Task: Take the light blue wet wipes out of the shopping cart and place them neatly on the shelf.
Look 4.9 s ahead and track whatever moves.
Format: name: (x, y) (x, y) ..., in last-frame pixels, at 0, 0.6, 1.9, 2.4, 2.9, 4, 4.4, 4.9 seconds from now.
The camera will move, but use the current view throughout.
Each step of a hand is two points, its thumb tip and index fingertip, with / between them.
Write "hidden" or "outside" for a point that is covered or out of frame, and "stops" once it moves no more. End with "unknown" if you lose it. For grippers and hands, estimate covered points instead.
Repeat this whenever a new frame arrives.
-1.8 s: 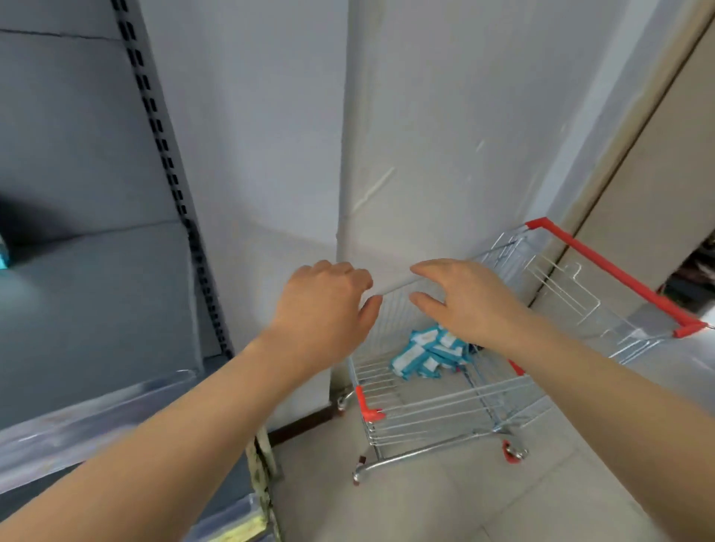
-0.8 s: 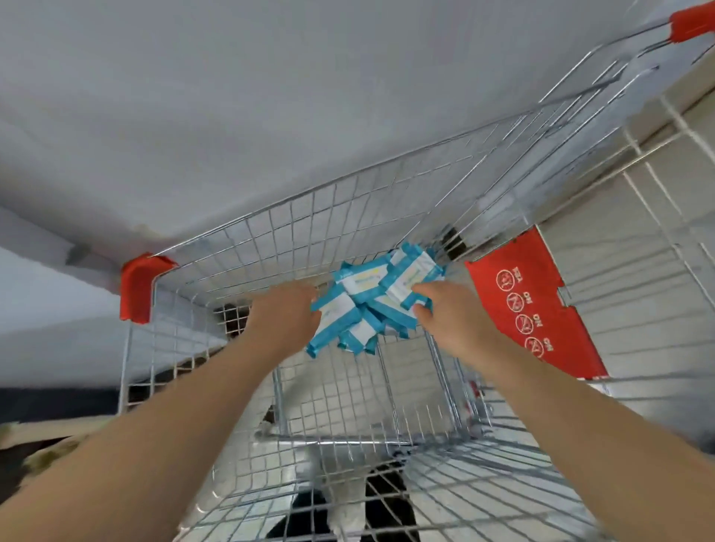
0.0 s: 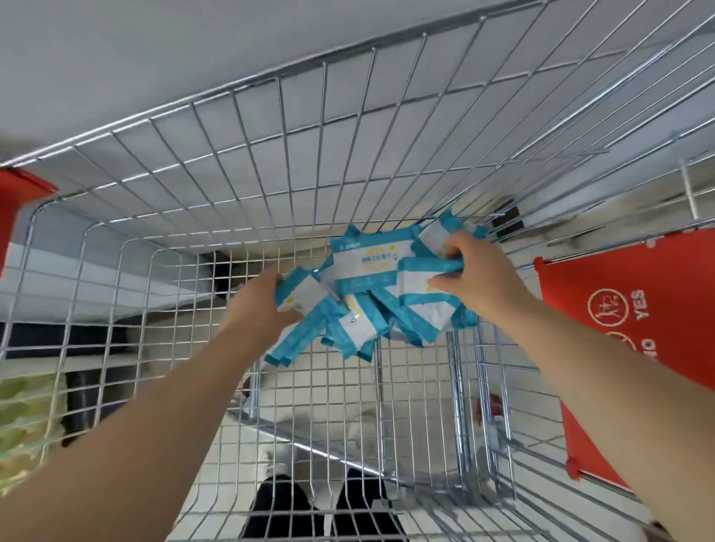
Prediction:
bunch of light blue wet wipe packs: (430, 280) (371, 272) hidden hidden hidden hidden hidden hidden
left hand: (301, 311)/(284, 293) (297, 341)/(282, 311) unknown
right hand: (431, 281)/(445, 261) (381, 259)/(382, 244) unknown

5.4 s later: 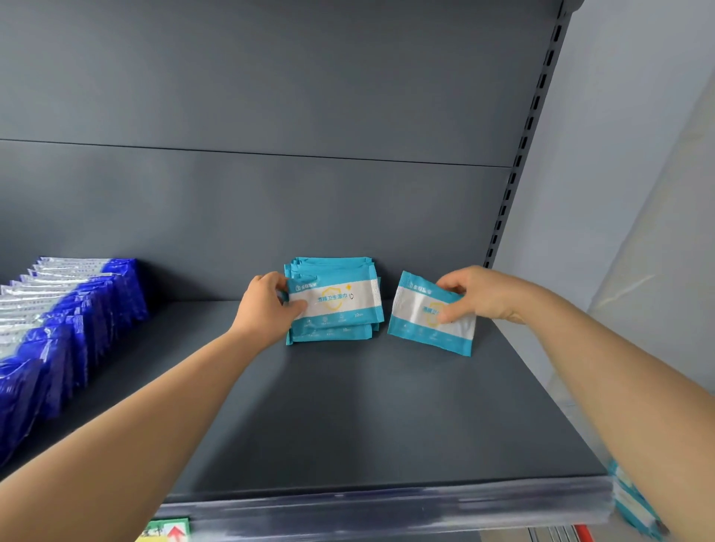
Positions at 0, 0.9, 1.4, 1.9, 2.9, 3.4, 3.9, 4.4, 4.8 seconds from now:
bunch of light blue wet wipe packs: (431, 314) (327, 317) (324, 320) (344, 357) hidden hidden hidden hidden hidden
bunch of light blue wet wipe packs: hidden hidden hidden hidden (634, 500) (634, 500) (626, 504) (618, 497) (630, 488)
bunch of light blue wet wipe packs: hidden hidden hidden hidden (675, 497) (675, 497) (668, 494) (662, 500) (682, 483)
left hand: (302, 302)/(292, 294) (307, 331)/(281, 268) (305, 332)/(284, 291) (347, 304)/(335, 276) outside (657, 466)/(646, 461) (640, 510)/(599, 480) (622, 498)/(604, 481) (630, 485)/(619, 477)
right hand: (436, 324)/(429, 309) (334, 329)/(364, 296) (340, 337)/(366, 307) (411, 325)/(419, 296) outside outside (678, 494)/(672, 482) (667, 504)/(670, 495) (687, 486)/(692, 484)

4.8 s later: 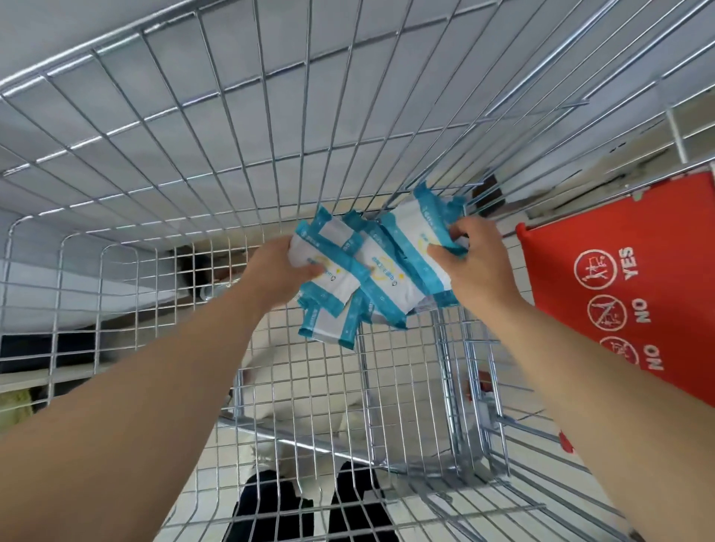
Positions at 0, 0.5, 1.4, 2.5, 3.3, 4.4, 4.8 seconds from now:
right hand: (433, 246)/(445, 239) (426, 238)/(437, 225) unknown

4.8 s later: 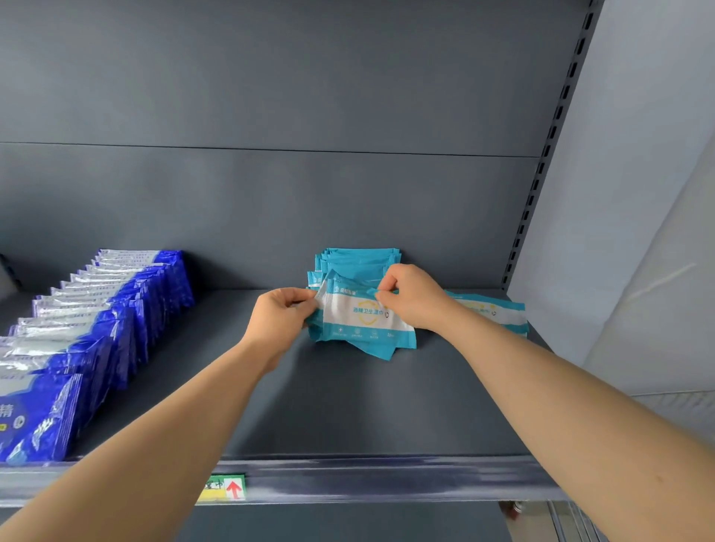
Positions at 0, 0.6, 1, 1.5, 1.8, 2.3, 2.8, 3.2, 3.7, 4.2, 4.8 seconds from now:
bunch of light blue wet wipe packs: (363, 316) (362, 312) (363, 311) (338, 330) (339, 326) (335, 320) (341, 314) (339, 323) (342, 326) (356, 310) (364, 319)
bunch of light blue wet wipe packs: (492, 314) (472, 318) (473, 311) (387, 315) (413, 316) (416, 318) (402, 328) (410, 311) (362, 341) (359, 333) (366, 359)
left hand: (318, 301)/(324, 302) (353, 319)/(316, 295) (355, 318)/(316, 294) (347, 340)/(314, 301) (345, 337)/(314, 300) (323, 341)/(299, 294) (327, 309)/(330, 306) (310, 322)/(323, 278) (331, 336)/(310, 302) (340, 331)/(334, 308) (346, 318)/(333, 280)
right hand: (384, 292)/(392, 298) (455, 313)/(466, 294) (448, 302)/(453, 291) (369, 298)/(375, 281) (396, 301)/(403, 286) (405, 298)/(416, 299) (386, 301)/(391, 300) (411, 314)/(397, 281) (362, 337)/(377, 278) (361, 329)/(396, 265) (413, 325)/(433, 284)

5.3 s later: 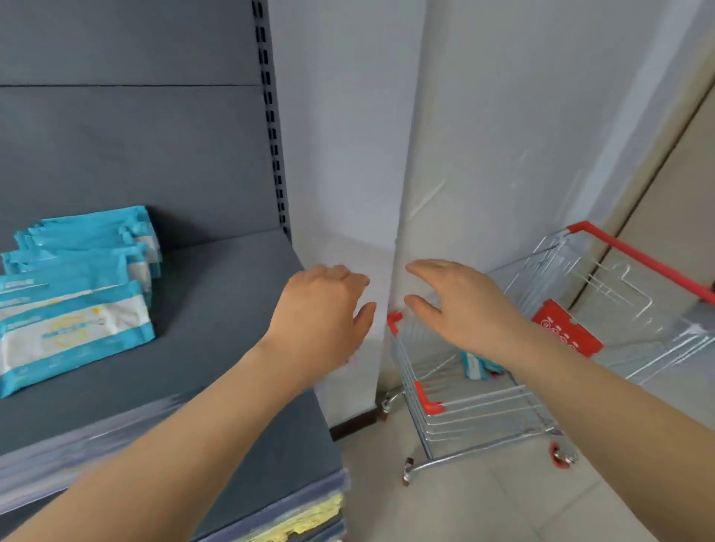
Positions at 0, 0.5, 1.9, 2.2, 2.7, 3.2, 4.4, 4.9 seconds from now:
bunch of light blue wet wipe packs: hidden (549, 321) (484, 359) (474, 364) (476, 368) (470, 353) (479, 263) (277, 289)
bunch of light blue wet wipe packs: hidden (561, 313) (499, 343) (500, 347) (503, 342) (497, 347) (494, 234) (345, 228)
left hand: (372, 302)/(361, 288) (534, 307)/(518, 303) (480, 354)/(469, 349) (471, 362)/(466, 359) (477, 364)/(468, 361) (471, 350)/(466, 349) (463, 263)/(457, 258) (240, 284)/(224, 270)
right hand: (405, 292)/(405, 260) (581, 310)/(577, 309) (500, 342)/(501, 335) (502, 347)/(497, 326) (504, 340)/(504, 340) (493, 342)/(495, 341) (495, 237)/(493, 231) (332, 231)/(335, 225)

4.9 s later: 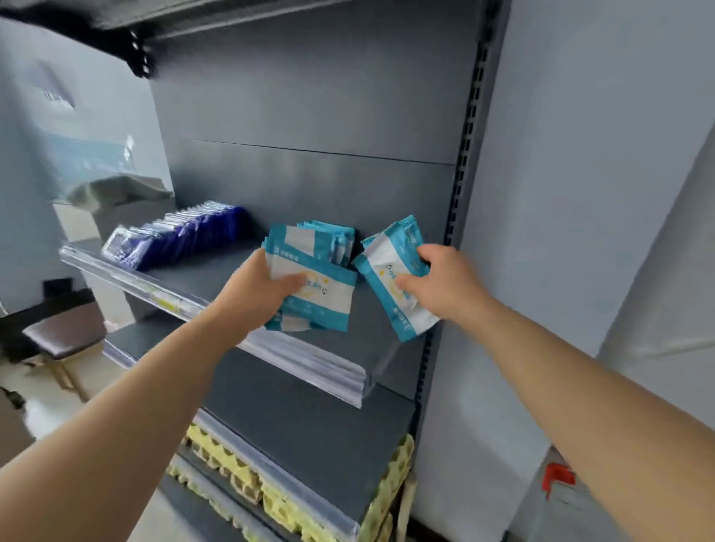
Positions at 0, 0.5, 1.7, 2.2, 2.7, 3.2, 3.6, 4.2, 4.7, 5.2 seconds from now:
bunch of light blue wet wipe packs: (311, 286) (276, 265) (262, 268) (275, 274) (286, 266) (276, 265) (262, 258) (273, 261) stops
bunch of light blue wet wipe packs: (398, 278) (346, 280) (312, 277) (336, 283) (355, 288) (314, 267) (304, 266) (313, 261) (268, 273) (268, 269)
left hand: (305, 275)/(301, 262) (275, 259)/(269, 247) (250, 268)/(272, 250) (262, 277)/(273, 244) (273, 272)/(271, 233) (267, 270)/(259, 259) (262, 259)/(264, 258) (261, 269)/(257, 268) (255, 272)/(265, 261) (255, 263)/(263, 251)
right hand: (398, 279)/(401, 275) (348, 276)/(361, 269) (293, 252)/(299, 246) (287, 262)/(305, 261) (341, 284)/(361, 292) (313, 265)/(318, 260) (301, 262)/(304, 255) (309, 258)/(334, 245) (267, 279)/(286, 276) (251, 271)/(299, 271)

